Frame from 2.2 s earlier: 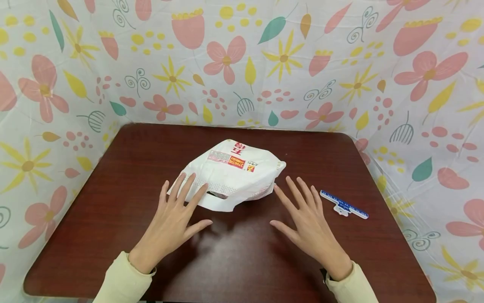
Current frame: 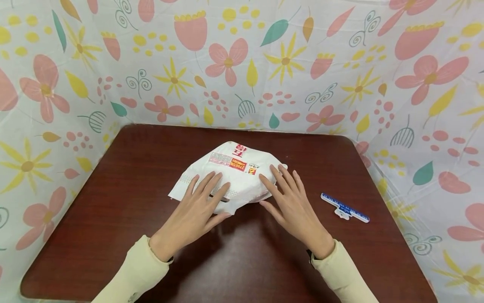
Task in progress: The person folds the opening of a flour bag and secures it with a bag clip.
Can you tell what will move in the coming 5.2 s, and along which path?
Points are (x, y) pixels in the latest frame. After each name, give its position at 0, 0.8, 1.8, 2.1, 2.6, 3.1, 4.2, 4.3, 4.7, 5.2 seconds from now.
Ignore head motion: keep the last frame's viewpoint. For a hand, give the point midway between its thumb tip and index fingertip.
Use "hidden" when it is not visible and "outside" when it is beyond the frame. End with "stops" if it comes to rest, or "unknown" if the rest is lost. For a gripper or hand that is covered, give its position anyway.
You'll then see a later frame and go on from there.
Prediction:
left hand: (237, 199) (241, 196) (237, 193) (237, 193) (238, 193) (240, 194) (237, 182) (238, 180) (238, 178) (240, 176)
right hand: (268, 190) (267, 191) (263, 188) (263, 188) (265, 185) (266, 182) (266, 178) (267, 177) (268, 174) (258, 172)

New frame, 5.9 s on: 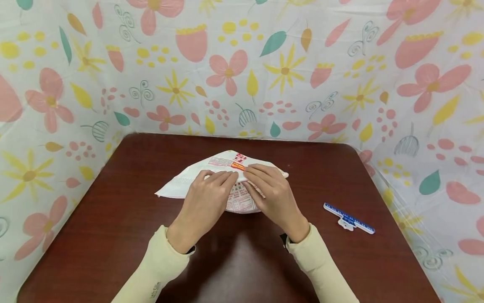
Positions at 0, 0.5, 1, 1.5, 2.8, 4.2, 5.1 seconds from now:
left hand: (240, 177) (241, 178) (241, 178) (237, 179) (221, 170) (201, 163) (208, 147)
right hand: (251, 178) (249, 179) (254, 176) (261, 176) (267, 169) (266, 157) (280, 153)

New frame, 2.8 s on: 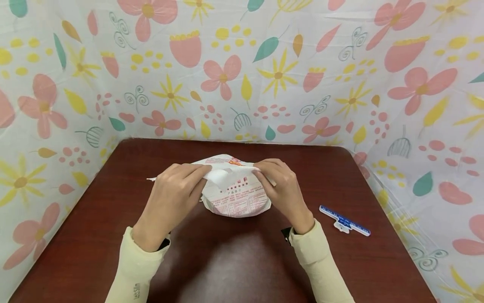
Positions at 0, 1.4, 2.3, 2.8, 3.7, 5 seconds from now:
white flour bag with red print: (233, 185) (230, 184) (233, 180) (237, 175) stops
left hand: (214, 173) (195, 166) (201, 151) (209, 144) (206, 139) (265, 133)
right hand: (261, 171) (259, 160) (272, 155) (280, 146) (289, 149) (293, 162)

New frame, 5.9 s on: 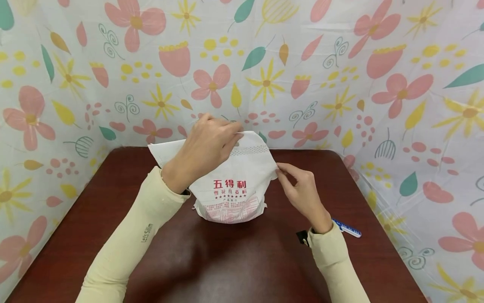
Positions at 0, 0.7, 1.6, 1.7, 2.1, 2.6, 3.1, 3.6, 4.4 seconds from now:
white flour bag with red print: (229, 178) (227, 182) (229, 182) (229, 181) (228, 181) (227, 181) (226, 183) (227, 189) (227, 187)
left hand: (245, 138) (252, 139) (247, 143) (247, 143) (247, 142) (241, 144) (236, 149) (249, 166) (234, 164)
right hand: (283, 170) (276, 168) (276, 170) (276, 170) (275, 169) (279, 172) (274, 173) (274, 175) (263, 171)

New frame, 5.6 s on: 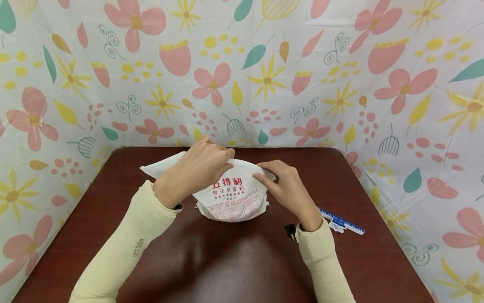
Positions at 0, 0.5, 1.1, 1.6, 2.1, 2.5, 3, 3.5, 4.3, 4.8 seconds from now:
right hand: (263, 173) (267, 174) (268, 175) (272, 175) (263, 175) (242, 170) (237, 172) (241, 173) (250, 175) (254, 177)

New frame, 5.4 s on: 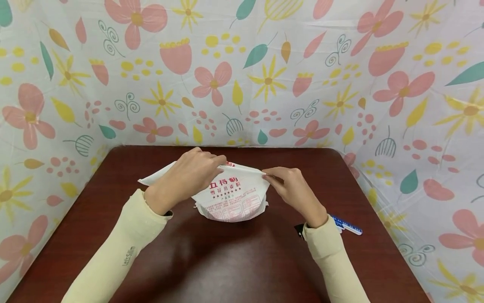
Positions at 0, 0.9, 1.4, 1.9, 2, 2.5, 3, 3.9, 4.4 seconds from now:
blue and white bag clip: (338, 222) (338, 222) (338, 222) (338, 222) (338, 222) (336, 221) (337, 228) (335, 235) (334, 227)
left hand: (228, 170) (218, 173) (220, 174) (224, 175) (224, 175) (224, 176) stops
right hand: (270, 177) (283, 180) (314, 191) (339, 204) (340, 207) (340, 222) (339, 230) (337, 226) (337, 221)

